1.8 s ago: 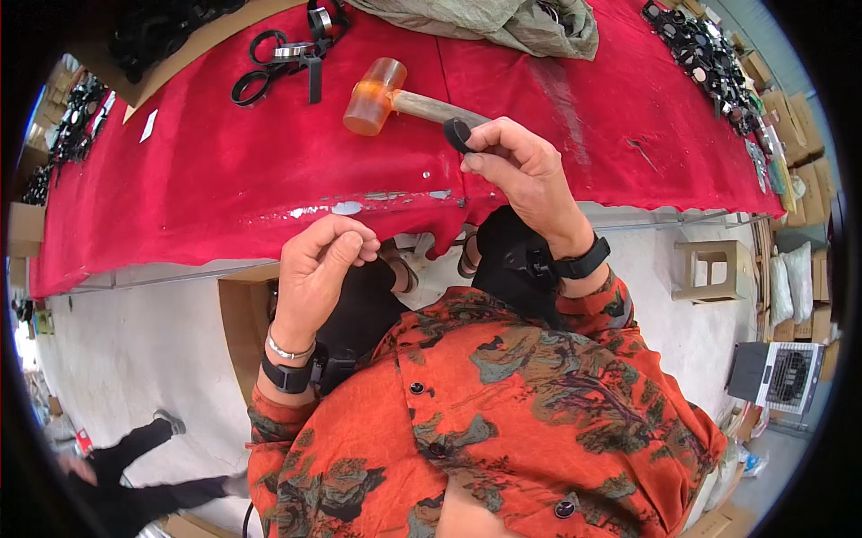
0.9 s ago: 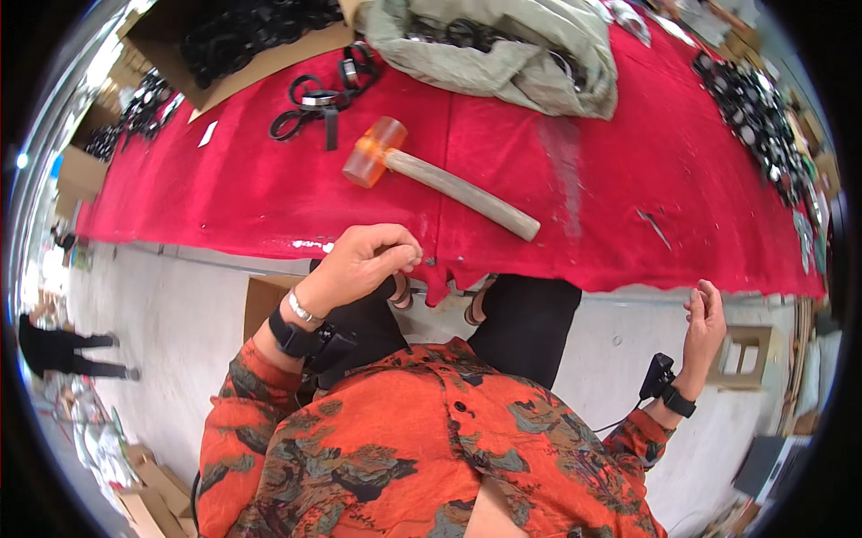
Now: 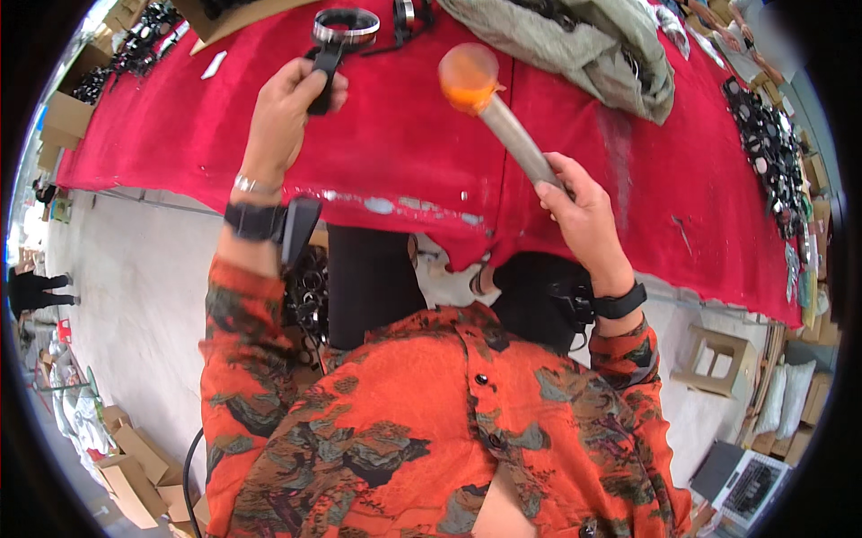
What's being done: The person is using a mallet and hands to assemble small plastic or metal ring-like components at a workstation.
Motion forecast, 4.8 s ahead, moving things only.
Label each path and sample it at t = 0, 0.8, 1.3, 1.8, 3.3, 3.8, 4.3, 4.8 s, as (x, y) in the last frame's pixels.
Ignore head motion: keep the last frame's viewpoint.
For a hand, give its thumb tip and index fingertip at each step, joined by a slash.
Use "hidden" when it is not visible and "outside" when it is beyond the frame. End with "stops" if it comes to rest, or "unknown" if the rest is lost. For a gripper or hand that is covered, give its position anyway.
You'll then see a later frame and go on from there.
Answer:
orange-headed mallet with wooden handle: (496, 116) (488, 213) (512, 212) (448, 135) (538, 193) (487, 170) (496, 117) (406, 168)
black magnifier frame with chrome ring: (342, 32) (399, 192) (400, 190) (398, 195) (396, 193) (403, 187) (399, 190) (409, 200)
left hand: (322, 73)/(331, 77) (382, 225)/(394, 235) (386, 225)/(395, 239) (385, 226)/(393, 241) (384, 227)/(393, 239) (390, 225)/(399, 240) (389, 230)/(397, 245) (398, 230)/(404, 246)
right hand: (541, 188)/(548, 152) (529, 296)/(532, 243) (553, 305)/(558, 253) (498, 239)/(500, 190) (553, 294)/(568, 237) (521, 250)/(529, 202) (524, 223)/(535, 165) (474, 235)/(464, 189)

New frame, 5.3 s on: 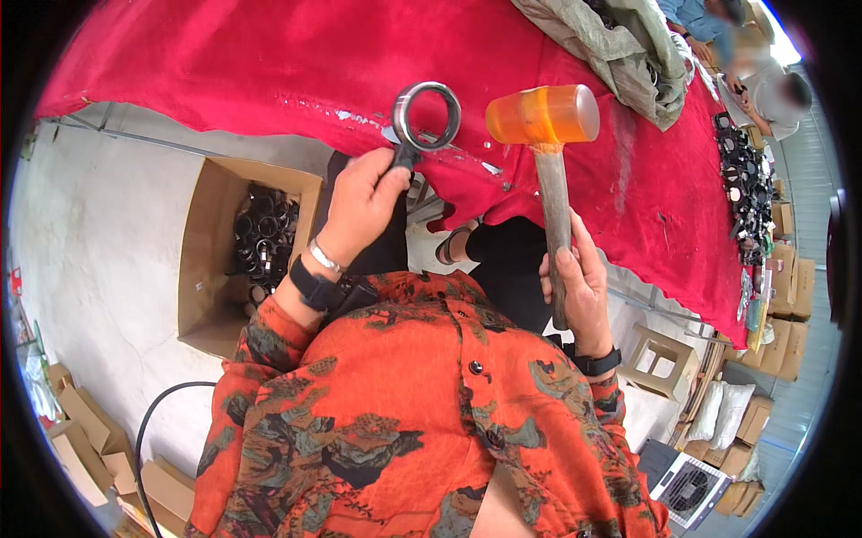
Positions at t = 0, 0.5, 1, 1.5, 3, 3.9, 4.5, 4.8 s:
orange-headed mallet with wooden handle: (550, 164) (552, 162) (441, 138) (523, 137) (489, 171) (433, 58) (503, 131) (464, 175)
black magnifier frame with chrome ring: (423, 122) (441, 137) (382, 152) hidden hidden hidden hidden hidden
black magnifier frame with chrome ring: hidden hidden outside outside (389, 111) (383, 107) stops
left hand: (408, 169)/(400, 176) (415, 192)/(401, 177) (342, 175)/(352, 195) outside (354, 144)/(365, 160) (362, 152)/(365, 168) (356, 148)/(363, 159) (359, 144)/(368, 161)
right hand: (562, 248)/(566, 209) (560, 251)/(568, 208) (490, 228)/(489, 171) (546, 212)/(548, 176) (529, 254)/(531, 205) (477, 131)/(479, 98) (520, 214)/(522, 178) (514, 244)/(525, 195)

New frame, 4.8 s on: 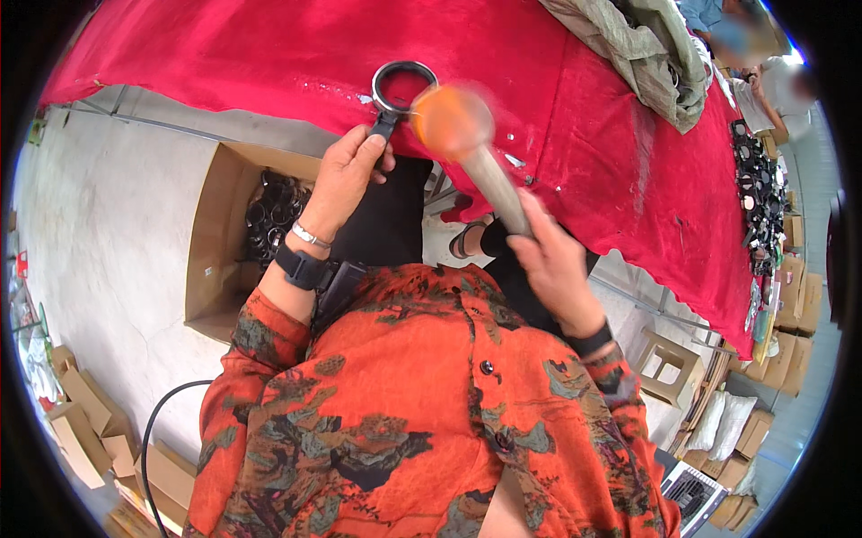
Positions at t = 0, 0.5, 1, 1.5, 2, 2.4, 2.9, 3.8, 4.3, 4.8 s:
orange-headed mallet with wooden handle: (482, 167) (414, 82) (456, 23) (476, 71) (534, 73) (484, 180) (434, 97) (497, 41) (451, 64) (487, 72)
black magnifier frame with chrome ring: (401, 93) (393, 103) (404, 100) (408, 98) (405, 97) (404, 95) (387, 106) (389, 101) stops
right hand: (530, 238)/(542, 189) (486, 175)/(482, 121) (496, 132)/(500, 82) (518, 136)/(517, 108) (555, 166)/(545, 135) (524, 239)/(530, 193) (488, 183)/(489, 146) (529, 158)/(526, 119) (489, 141)/(492, 118) (514, 156)/(516, 136)

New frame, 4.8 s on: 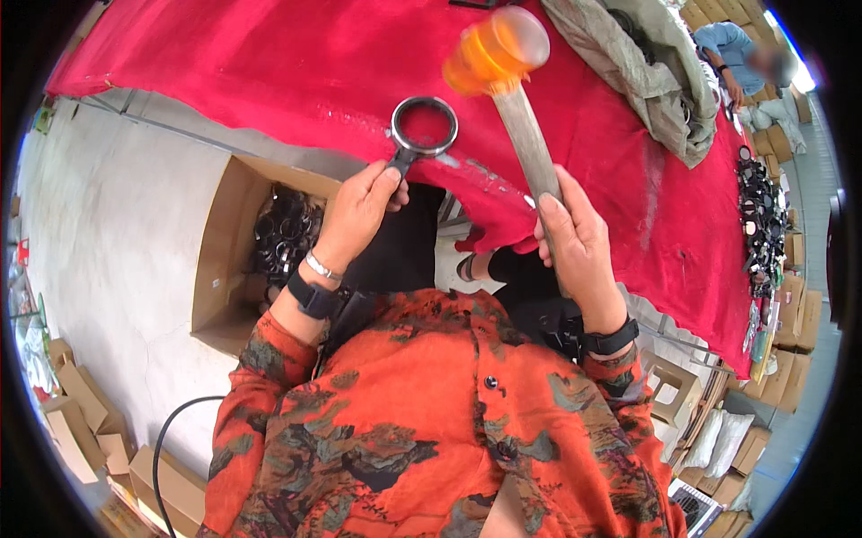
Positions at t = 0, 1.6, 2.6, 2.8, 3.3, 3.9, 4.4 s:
orange-headed mallet with wooden handle: (515, 110) (510, 160) (426, 132) (471, 41) (496, 104) (562, 151) (421, 146)
black magnifier frame with chrome ring: hidden (391, 93) (434, 109) (406, 119) (408, 117) (401, 118) (429, 109)
left hand: (394, 171)/(402, 188) (366, 147)/(379, 153) (387, 148)/(397, 172) (377, 152)/(386, 175) (380, 151)/(387, 174) (372, 154)/(384, 171) (387, 151)/(396, 176)
right hand: (536, 197)/(538, 175) (539, 244)/(530, 218) (494, 222)/(502, 180) (506, 175)/(515, 135) (521, 184)/(522, 162) (548, 253)/(557, 207) (488, 226)/(496, 178)

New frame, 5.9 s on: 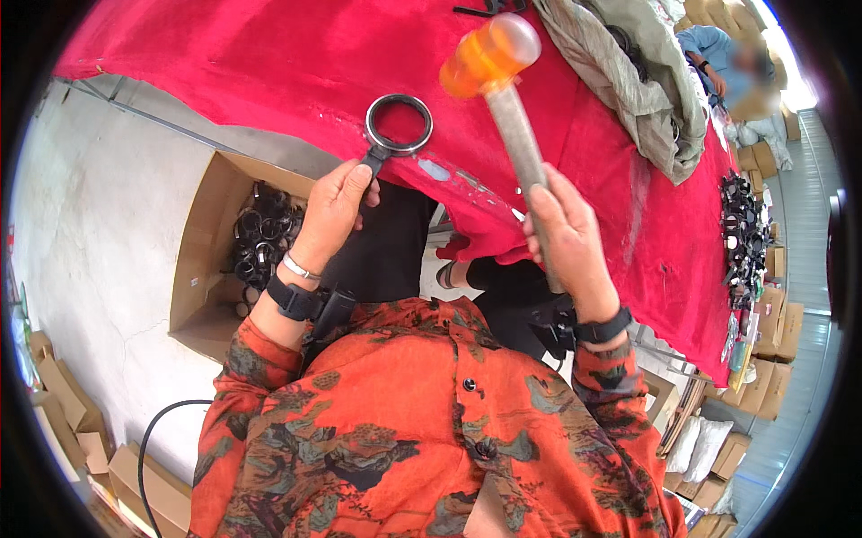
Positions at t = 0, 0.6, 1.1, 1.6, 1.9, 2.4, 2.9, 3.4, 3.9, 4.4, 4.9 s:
orange-headed mallet with wooden handle: (506, 110) (491, 187) (507, 193) (382, 160) (523, 155) (535, 179) (553, 167) (586, 175) (480, 171) (450, 101) (520, 101)
black magnifier frame with chrome ring: hidden hidden hidden outside outside outside (277, 121) (416, 135) (406, 147) (418, 131) (413, 136)
left hand: (365, 162)/(374, 185) (363, 155)/(375, 173) (356, 186)/(343, 171) (354, 178)/(364, 199) (232, 183)/(229, 189) (476, 11)/(472, 10) (279, 98)/(289, 123) (381, 171)/(388, 186) (385, 170)/(388, 185) (388, 172)/(393, 188) (380, 171)/(384, 189)
right hand: (536, 189)/(536, 163) (516, 266)/(513, 234) (527, 271)/(520, 242) (459, 238)/(466, 190) (538, 237)/(535, 206) (552, 256)/(551, 229) (555, 249)/(556, 221) (563, 282)/(575, 231) (517, 264)/(530, 212) (496, 180)/(502, 149) (549, 194)/(544, 165)

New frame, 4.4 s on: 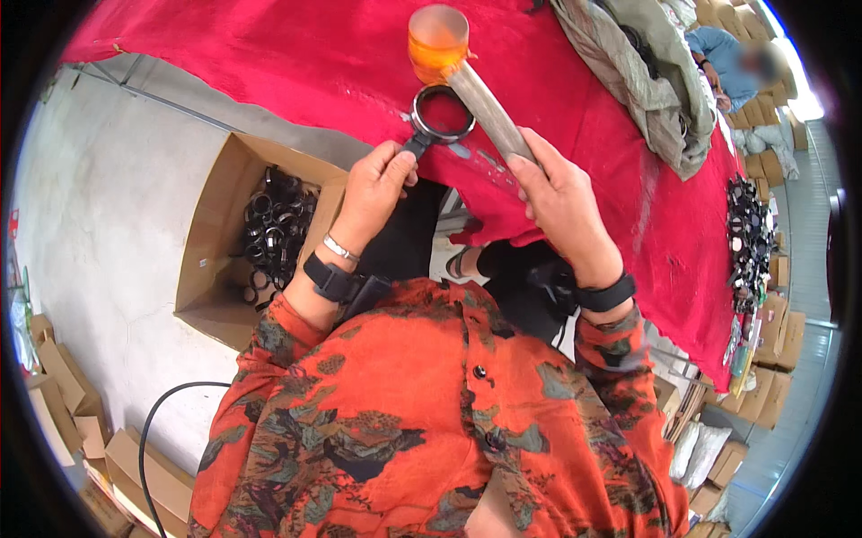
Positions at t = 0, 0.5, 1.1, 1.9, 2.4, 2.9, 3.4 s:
orange-headed mallet with wooden handle: (470, 89) (535, 91) (529, 164) (442, 122) (515, 30) (474, 91) (528, 98)
right hand: (514, 163)/(518, 135) (563, 177)/(557, 152) (539, 242)/(533, 213) (501, 210)/(509, 163) (538, 142)/(530, 114) (520, 161)/(523, 137) (552, 179)/(553, 157)

